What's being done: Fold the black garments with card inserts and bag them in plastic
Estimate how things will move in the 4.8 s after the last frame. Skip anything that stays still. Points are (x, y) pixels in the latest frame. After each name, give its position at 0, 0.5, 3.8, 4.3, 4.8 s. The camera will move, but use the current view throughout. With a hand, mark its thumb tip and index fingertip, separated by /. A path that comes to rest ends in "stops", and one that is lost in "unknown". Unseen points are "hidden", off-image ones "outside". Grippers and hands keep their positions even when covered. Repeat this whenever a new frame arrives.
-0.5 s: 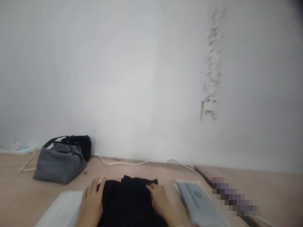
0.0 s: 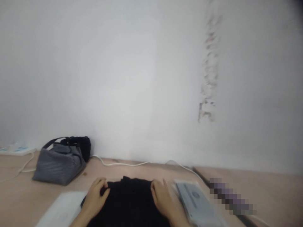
black garment pile: (128, 203) (125, 210) (131, 200) stops
grey printed card insert packet: (197, 203) (197, 203) (189, 203) (116, 208) (118, 211)
left hand: (105, 189)/(106, 190) (102, 215)/(101, 217) unknown

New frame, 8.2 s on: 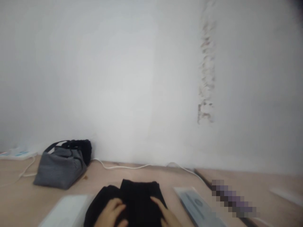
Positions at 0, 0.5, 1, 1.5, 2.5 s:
black garment pile: (130, 205) (131, 204) (134, 208) (133, 199) (128, 203)
right hand: (162, 222)/(153, 199) (155, 219)/(151, 200) unknown

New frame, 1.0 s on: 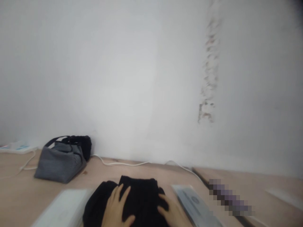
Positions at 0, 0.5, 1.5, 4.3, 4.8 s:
black garment pile: (132, 203) (131, 195) (126, 198) (134, 203) (135, 203)
grey printed card insert packet: (196, 206) (196, 206) (196, 206) (119, 205) (111, 209)
left hand: (126, 217)/(127, 190) (110, 184)/(108, 177) (88, 205)/(98, 201) (114, 197)/(119, 199) (101, 197)/(105, 193)

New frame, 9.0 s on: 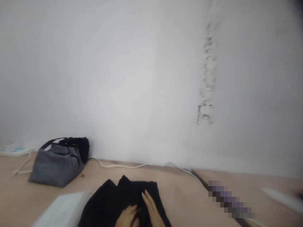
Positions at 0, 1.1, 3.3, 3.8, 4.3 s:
black garment pile: (124, 202) (130, 201) hidden (128, 190) (129, 177)
right hand: (143, 219)/(142, 195) (163, 200)/(153, 195) unknown

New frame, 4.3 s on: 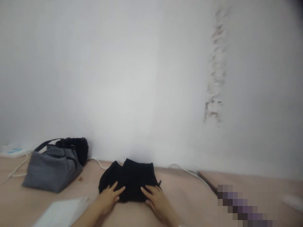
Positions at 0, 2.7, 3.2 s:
black garment pile: (130, 182) (130, 189) (130, 189)

